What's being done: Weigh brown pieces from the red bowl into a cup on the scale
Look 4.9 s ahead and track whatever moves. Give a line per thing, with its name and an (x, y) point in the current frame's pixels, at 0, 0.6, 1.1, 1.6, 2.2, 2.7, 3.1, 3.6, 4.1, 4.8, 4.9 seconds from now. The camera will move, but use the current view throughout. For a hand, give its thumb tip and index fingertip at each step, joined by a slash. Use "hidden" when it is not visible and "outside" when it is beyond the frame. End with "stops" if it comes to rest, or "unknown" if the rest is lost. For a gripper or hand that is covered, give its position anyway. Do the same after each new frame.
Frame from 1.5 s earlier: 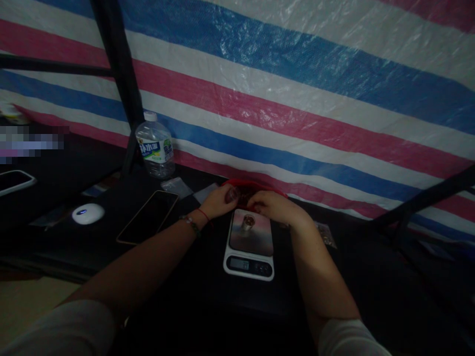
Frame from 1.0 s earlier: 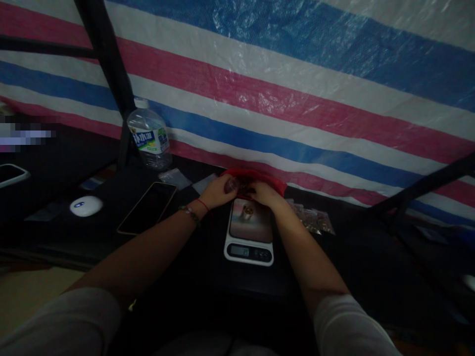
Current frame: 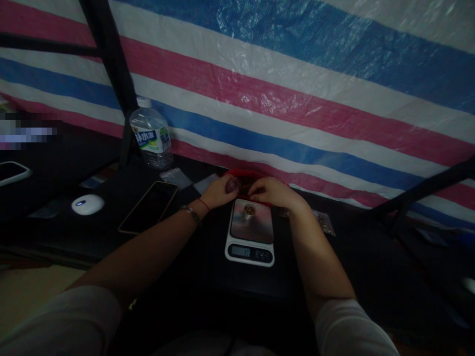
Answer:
left hand: (237, 191)/(238, 180) (225, 174)/(231, 175) (229, 177)/(232, 175) (228, 177)/(231, 175) (231, 178)/(234, 177) stops
right hand: (253, 198)/(247, 197) (251, 207)/(245, 207) (252, 213)/(245, 207) (260, 206)/(248, 204) (256, 221)/(255, 220) (253, 221)/(253, 221) (258, 209)/(256, 209) (258, 207)/(256, 208) (255, 206)/(252, 206) (260, 207)/(264, 185) (264, 197)/(262, 185)

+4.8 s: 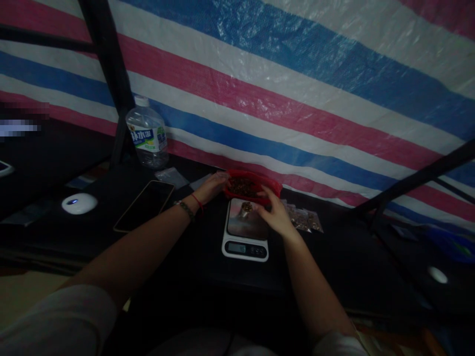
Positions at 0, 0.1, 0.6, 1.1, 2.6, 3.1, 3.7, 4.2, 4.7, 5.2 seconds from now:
left hand: (229, 179)/(231, 179) (229, 180)/(231, 179) (229, 180)/(232, 180) (228, 180)/(230, 179) (228, 182)/(230, 179) (228, 182)/(230, 179) (231, 190)/(228, 186) stops
right hand: (256, 206)/(260, 185) (259, 196)/(258, 185) (241, 192)/(234, 191) (247, 193)/(243, 188) (246, 209)/(240, 209) (250, 206)/(242, 206) (258, 197)/(251, 201) (223, 229)/(221, 233) (219, 226)/(218, 229) (257, 183)/(253, 183)

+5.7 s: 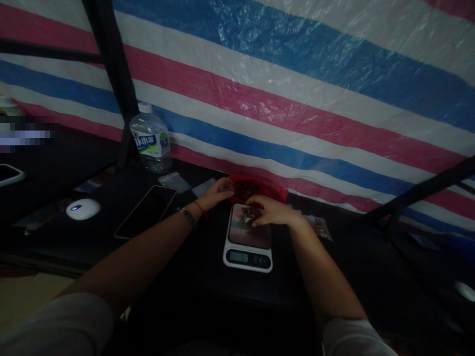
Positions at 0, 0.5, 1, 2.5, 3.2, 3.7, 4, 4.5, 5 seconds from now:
small clear plastic cup: (250, 214) (254, 201) (250, 196) (250, 213) (250, 213) (250, 213) (250, 213) (250, 214) (253, 215)
small clear plastic container: (226, 187) (231, 194) (238, 198) (217, 182) (217, 182) (220, 184) (218, 183) (244, 215) (248, 215)
left hand: (234, 194)/(233, 185) (240, 205)/(239, 193) (247, 209)/(243, 197) (227, 182)/(224, 180) (223, 186)/(220, 180) (226, 188)/(223, 181) (225, 185)/(222, 176) (252, 223)/(255, 207) (256, 223)/(255, 212)
right hand: (253, 227)/(244, 208) (252, 212)/(247, 200) (247, 204)/(247, 190) (255, 199)/(246, 189) (247, 195)/(239, 197) (245, 199)/(238, 197) (248, 199)/(242, 196) (247, 204)/(243, 194) (252, 199)/(246, 197)

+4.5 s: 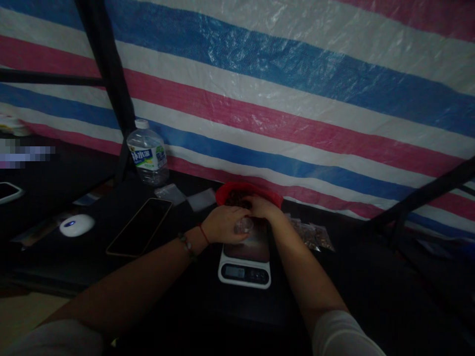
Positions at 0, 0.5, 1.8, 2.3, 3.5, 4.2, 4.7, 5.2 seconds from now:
small clear plastic cup: (247, 224) (251, 225) (235, 202) stops
left hand: (248, 235)/(251, 218) (252, 234)/(251, 223) (240, 204)/(235, 202) (240, 205)/(234, 202) (238, 206)/(235, 200) (238, 206)/(234, 200) (237, 205)/(236, 197) (238, 204)/(236, 195)
right hand: (244, 214)/(241, 204) (249, 209)/(243, 207) (241, 200)/(232, 200) (243, 199)/(232, 196) (247, 197)/(242, 196) (242, 197)/(235, 197) (241, 198)/(236, 200) (241, 208)/(237, 204)

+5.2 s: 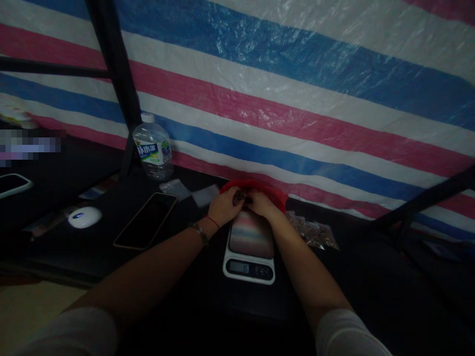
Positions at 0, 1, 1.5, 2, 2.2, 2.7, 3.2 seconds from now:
right hand: (245, 204)/(241, 201) (244, 197)/(237, 195) (246, 196)/(240, 194) (246, 196)/(241, 194) (248, 192)/(241, 191) (244, 194)/(241, 195) (243, 195)/(240, 192)

